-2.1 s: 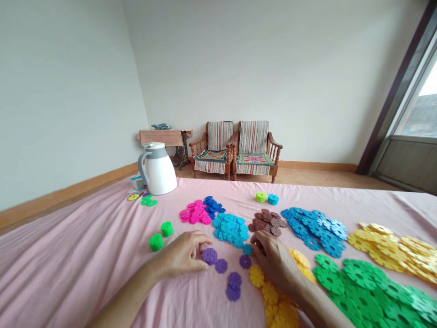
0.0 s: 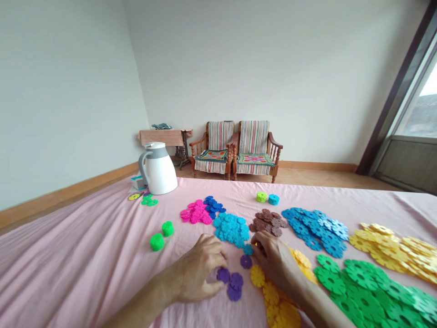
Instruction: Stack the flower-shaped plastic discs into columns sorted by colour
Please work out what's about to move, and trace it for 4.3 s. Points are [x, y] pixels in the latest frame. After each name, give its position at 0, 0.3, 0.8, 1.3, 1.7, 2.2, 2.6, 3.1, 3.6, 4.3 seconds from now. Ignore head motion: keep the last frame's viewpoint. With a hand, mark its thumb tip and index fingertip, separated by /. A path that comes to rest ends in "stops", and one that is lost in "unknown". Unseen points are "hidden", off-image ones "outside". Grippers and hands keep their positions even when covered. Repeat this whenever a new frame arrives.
purple flower disc: [223, 274] [220, 260] hidden hidden hidden hidden hidden hidden hidden hidden
small bunch of purple flower discs: [236, 281] [236, 281] [236, 281] [236, 281] [237, 285] [211, 267] [211, 267] [212, 266] [210, 252] [206, 262]
left hand: [223, 287]/[231, 279] [219, 255]/[225, 262] [204, 245]/[203, 250] [208, 241]/[207, 247] [240, 303]/[246, 287] [216, 239]/[219, 237] [211, 244]/[215, 247] [209, 274]/[222, 260] [212, 253]/[215, 253] [213, 247]/[214, 241]

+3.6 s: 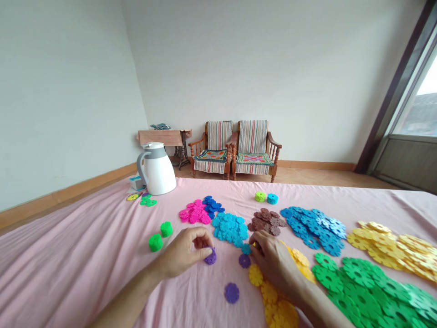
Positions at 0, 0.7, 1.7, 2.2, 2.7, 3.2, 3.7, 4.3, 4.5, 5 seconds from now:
small bunch of purple flower discs: [208, 251] [204, 262] hidden hidden hidden hidden hidden hidden hidden hidden
purple flower disc: [244, 261] [244, 261] [244, 261] [244, 261] [245, 260] [242, 262] [241, 259] [238, 247] [229, 247] [211, 249]
left hand: [210, 253]/[213, 253] [212, 246]/[212, 240] [212, 265]/[220, 246] [211, 263]/[220, 247] [220, 268]/[220, 244] [212, 271]/[215, 248] [207, 267]/[211, 253] [208, 265]/[208, 249] [208, 266]/[208, 251] [208, 268]/[208, 254]
right hand: [255, 245]/[252, 252] [255, 245]/[252, 252] [255, 244]/[252, 252] [253, 245]/[251, 252] [247, 267]/[241, 258] [250, 264]/[246, 263] [248, 262]/[245, 259] [243, 247]/[241, 250] [234, 249]/[233, 251] [217, 247]/[216, 249]

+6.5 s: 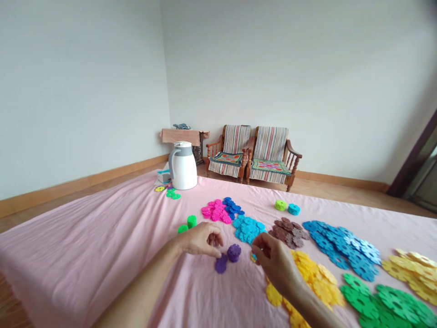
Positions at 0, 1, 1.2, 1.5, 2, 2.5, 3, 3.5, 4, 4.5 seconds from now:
left hand: [225, 260]/[226, 250] [237, 246]/[232, 236] [236, 250]/[234, 240] [237, 252]/[237, 243] [222, 245]/[228, 238] [226, 254]/[237, 245] [226, 252]/[238, 246] [227, 257]/[239, 237] [235, 262]/[245, 231] [235, 269]/[249, 235]
right hand: [254, 247]/[254, 254] [262, 253]/[261, 260] [260, 254]/[258, 260] [258, 255]/[255, 261] [257, 260]/[243, 246] [252, 263]/[237, 248] [253, 261]/[238, 254] [256, 262]/[238, 238] [253, 262]/[236, 242] [261, 252]/[250, 240]

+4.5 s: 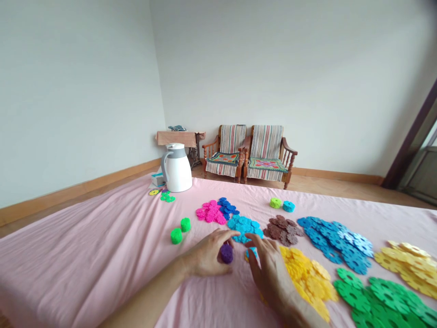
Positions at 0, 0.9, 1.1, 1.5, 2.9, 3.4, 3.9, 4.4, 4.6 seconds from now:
stack of purple flower discs: [226, 253] [227, 253] [223, 251] [207, 242] [193, 235] stops
left hand: [228, 271]/[242, 235] [225, 265]/[245, 235] [221, 261]/[243, 234] [204, 250]/[227, 224] [182, 227]/[190, 214] [186, 228]/[191, 225] [186, 222]/[194, 221] [192, 235]/[200, 244] [191, 236]/[199, 245]
right hand: [254, 252]/[243, 240] [256, 251]/[248, 251] [256, 252]/[248, 253] [256, 254]/[247, 252] [253, 254]/[247, 257] [253, 254]/[247, 258] stops

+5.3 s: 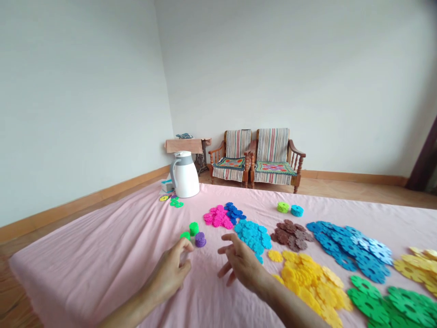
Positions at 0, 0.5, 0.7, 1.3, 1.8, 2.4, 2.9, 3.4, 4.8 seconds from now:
bunch of dark blue flower discs: [234, 212] [234, 212] [234, 212] [234, 212] [234, 212] [238, 215] [242, 214] [241, 215] [241, 275]
left hand: [187, 263]/[191, 255] [189, 263]/[192, 251] [190, 262]/[191, 251] [204, 250]/[208, 241] [240, 223]/[237, 204] [247, 215]/[239, 206] [248, 214]/[243, 211] [245, 205]/[244, 206] [229, 225]/[236, 223]
right hand: [225, 248]/[221, 241] [211, 243]/[213, 232] [211, 242]/[213, 232] [248, 269]/[239, 269] [292, 256]/[283, 251] [286, 258]/[278, 261] [283, 259]/[275, 264] [283, 260]/[275, 266] [283, 261]/[275, 268]

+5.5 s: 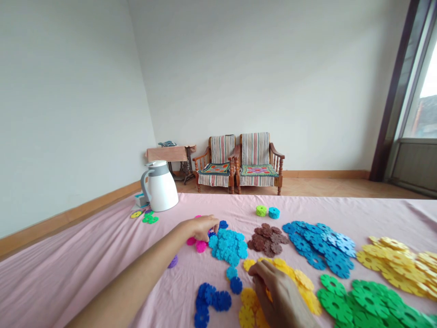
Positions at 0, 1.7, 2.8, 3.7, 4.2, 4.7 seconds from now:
few dark blue flower discs: [211, 233] [215, 283] stops
left hand: [206, 242]/[216, 236] [209, 227]/[215, 226] unknown

